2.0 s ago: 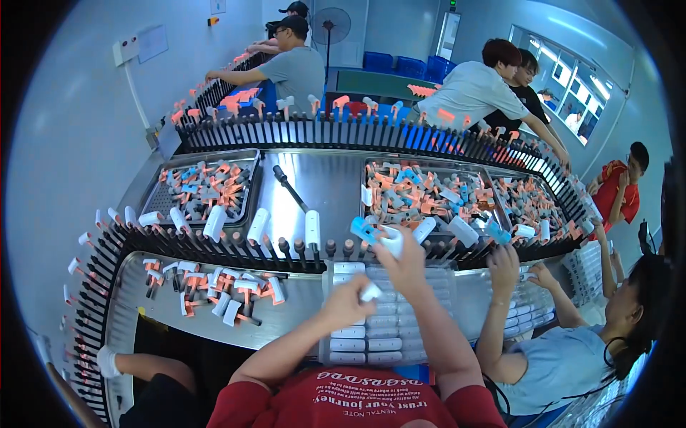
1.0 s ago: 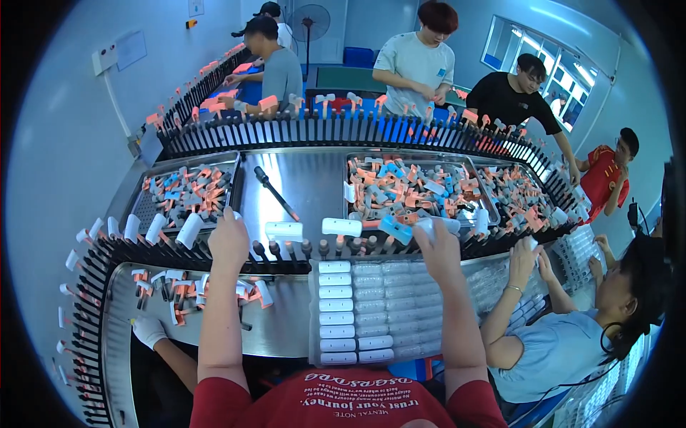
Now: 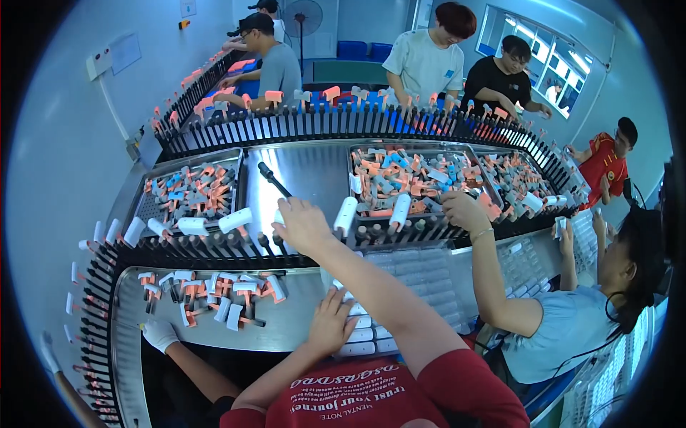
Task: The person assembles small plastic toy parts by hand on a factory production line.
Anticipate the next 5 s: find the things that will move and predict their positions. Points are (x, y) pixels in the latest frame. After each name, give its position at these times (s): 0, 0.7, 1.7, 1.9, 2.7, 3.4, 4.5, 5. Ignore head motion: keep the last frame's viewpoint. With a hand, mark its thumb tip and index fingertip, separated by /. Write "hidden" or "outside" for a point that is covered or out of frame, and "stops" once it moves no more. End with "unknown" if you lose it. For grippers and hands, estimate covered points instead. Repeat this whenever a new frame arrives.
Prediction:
white plastic shell: hidden hidden (401, 301) (398, 302) (251, 218) (267, 240) (436, 262) (447, 257)
white plastic shell: hidden hidden (299, 202) (300, 191) (215, 220) (214, 245) (399, 250) (376, 208)
left hand: (356, 321)/(352, 302) (358, 350)/(364, 327) (317, 202)/(294, 201) (307, 200)/(289, 194) (221, 221)/(207, 221) (231, 236)/(226, 234) (403, 262)/(397, 241) (371, 220)/(377, 205)
right hand: (278, 228)/(285, 206) (404, 341)/(399, 328) (398, 318)/(405, 283) (393, 318)/(401, 286) (254, 231)/(258, 214) (264, 251)/(269, 222) (427, 271)/(426, 264) (442, 265)/(439, 262)

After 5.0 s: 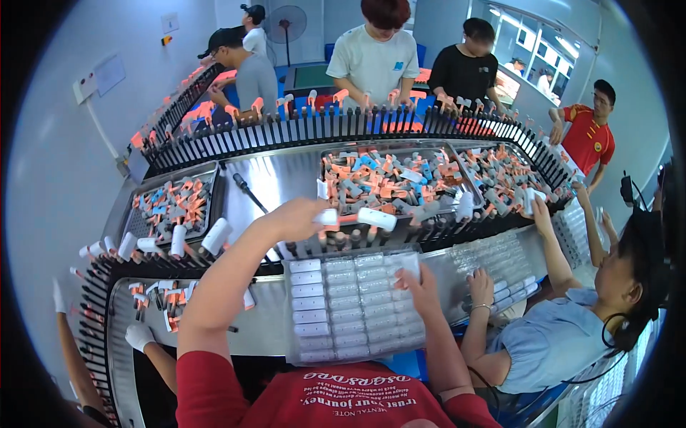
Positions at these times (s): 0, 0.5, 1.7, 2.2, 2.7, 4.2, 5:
white plastic shell: (409, 265) (376, 205) (313, 294) hidden hidden hidden hidden
white plastic shell: (326, 217) (274, 220) (293, 304) hidden hidden hidden hidden
white plastic shell: hidden hidden hidden (289, 210) (230, 227) (261, 280) (343, 209)
white plastic shell: hidden hidden hidden hidden (334, 298) (310, 277) (360, 284)
left hand: (320, 230)/(329, 213) (287, 239)/(263, 212) (299, 322)/(295, 291) (281, 220)/(286, 201) (235, 241)/(225, 222) (271, 282)/(265, 274) (341, 222)/(344, 204)
right hand: (403, 275)/(403, 271) (370, 212)/(378, 204) (318, 305)/(310, 286) (311, 306)/(307, 282) (333, 309)/(340, 289) (313, 282)/(309, 266) (351, 292)/(359, 277)

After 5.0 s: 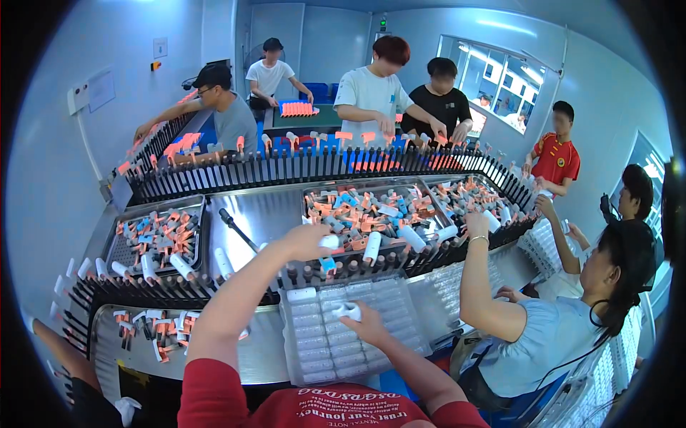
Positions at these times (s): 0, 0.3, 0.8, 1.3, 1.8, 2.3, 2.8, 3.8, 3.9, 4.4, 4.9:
white plastic shell: (329, 242) (288, 254) (245, 261) (194, 266) hidden hidden hidden hidden hidden hidden hidden
white plastic shell: (347, 311) (349, 312) (346, 314) (387, 295) (456, 219) (407, 232) (405, 258) (363, 293) (356, 298) (323, 305) (436, 299)
left hand: (328, 253)/(329, 237) (288, 263)/(283, 250) (248, 267)/(235, 257) (197, 270)/(182, 256) (293, 310)/(291, 299) (298, 301)/(298, 298) (346, 292)/(341, 275) (331, 269)/(317, 237) (317, 283)/(304, 252) (255, 360)/(243, 354) (291, 351)/(287, 352)
right hand: (339, 319)/(346, 305) (342, 320)/(349, 306) (340, 322)/(347, 308) (375, 297)/(381, 288) (448, 223)/(461, 221) (404, 236)/(415, 230) (393, 256)/(395, 253) (354, 299)/(362, 290) (346, 304)/(352, 292) (319, 314)/(319, 298) (420, 300)/(430, 298)

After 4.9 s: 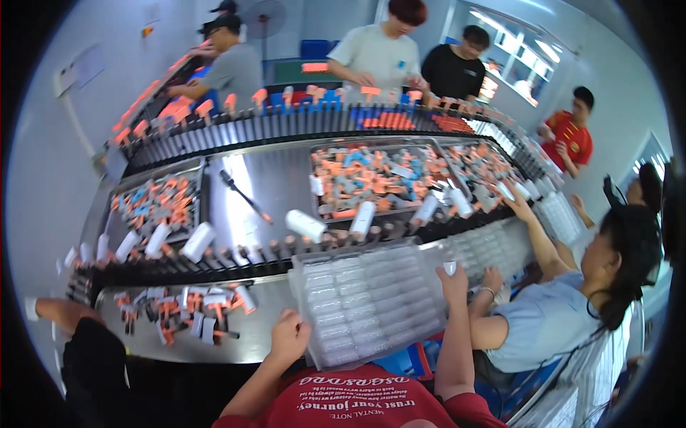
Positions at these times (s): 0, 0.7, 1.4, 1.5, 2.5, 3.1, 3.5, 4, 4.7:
clear plastic tray: (370, 302) (365, 300) (385, 304) (384, 297) hidden hidden hidden hidden hidden
white plastic shell: (450, 267) (456, 288) (469, 308) (479, 317) hidden hidden hidden hidden hidden
white plastic shell: hidden hidden hidden hidden hidden (308, 300) (144, 237) (123, 242) hidden
left hand: (304, 324)/(300, 326) (309, 331)/(319, 310) (404, 276)/(418, 276) (427, 290)/(440, 291) (381, 318)/(381, 303) (300, 306)/(300, 289) (146, 245)/(134, 236) (127, 254)/(125, 255) (374, 342)/(376, 329)
right hand: (434, 268)/(443, 267) (448, 282)/(447, 279) (464, 300)/(459, 291) (474, 321)/(473, 302) (547, 391)/(553, 390) (376, 285)/(380, 266) (408, 266)/(406, 256) (408, 277)/(410, 262) (428, 323)/(422, 309)

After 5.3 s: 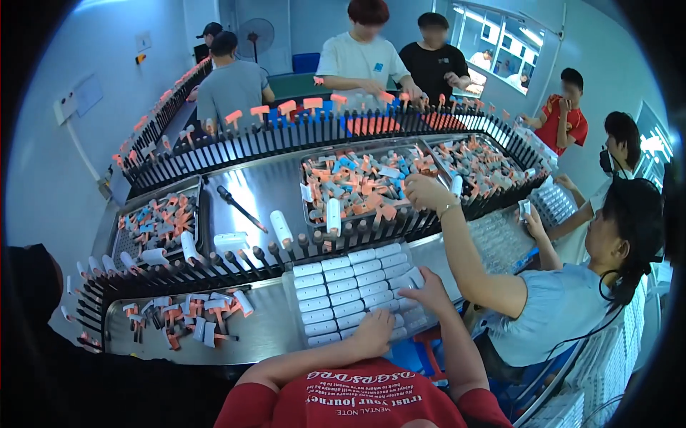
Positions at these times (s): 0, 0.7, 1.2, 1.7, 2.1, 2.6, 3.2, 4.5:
white plastic shell: (333, 215) (300, 221) (275, 242) (387, 200) (304, 218) hidden hidden hidden
white plastic shell: hidden hidden (324, 317) (189, 210) (178, 215) (242, 215) (288, 231) (350, 205)
left hand: (386, 343)/(388, 321) (383, 340)/(389, 322) (332, 324)/(326, 304) (192, 219)/(179, 206) (179, 227)/(170, 216) (247, 231)/(235, 211) (288, 243)/(283, 225) (356, 212)/(344, 205)
right hand: (399, 293)/(411, 272) (295, 235)/(305, 213) (260, 250)/(270, 231) (378, 198)/(377, 197) (298, 226)/(309, 219) (292, 278)/(293, 249) (413, 309)/(410, 292) (453, 222)/(453, 211)

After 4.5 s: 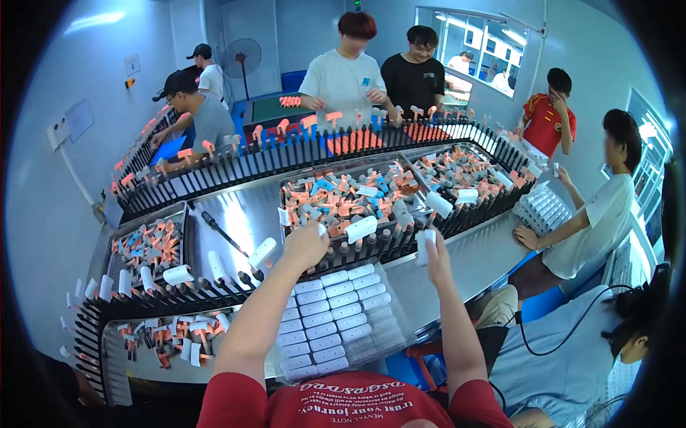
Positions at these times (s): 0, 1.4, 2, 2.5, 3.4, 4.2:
white plastic shell: (426, 245) (257, 239) (205, 263) (246, 289) (319, 227) hidden
white plastic shell: hidden hidden hidden hidden (210, 269) (220, 244)
left hand: (324, 236)/(314, 229) (355, 337)/(361, 320) (359, 350)/(365, 330) (302, 317)/(294, 302) (210, 276)/(206, 265) (224, 256)/(216, 234)
right hand: (428, 241)/(430, 229) (253, 245)/(259, 235) (206, 273)/(203, 252) (251, 291)/(245, 276) (325, 225)/(329, 211) (231, 281)/(226, 269)

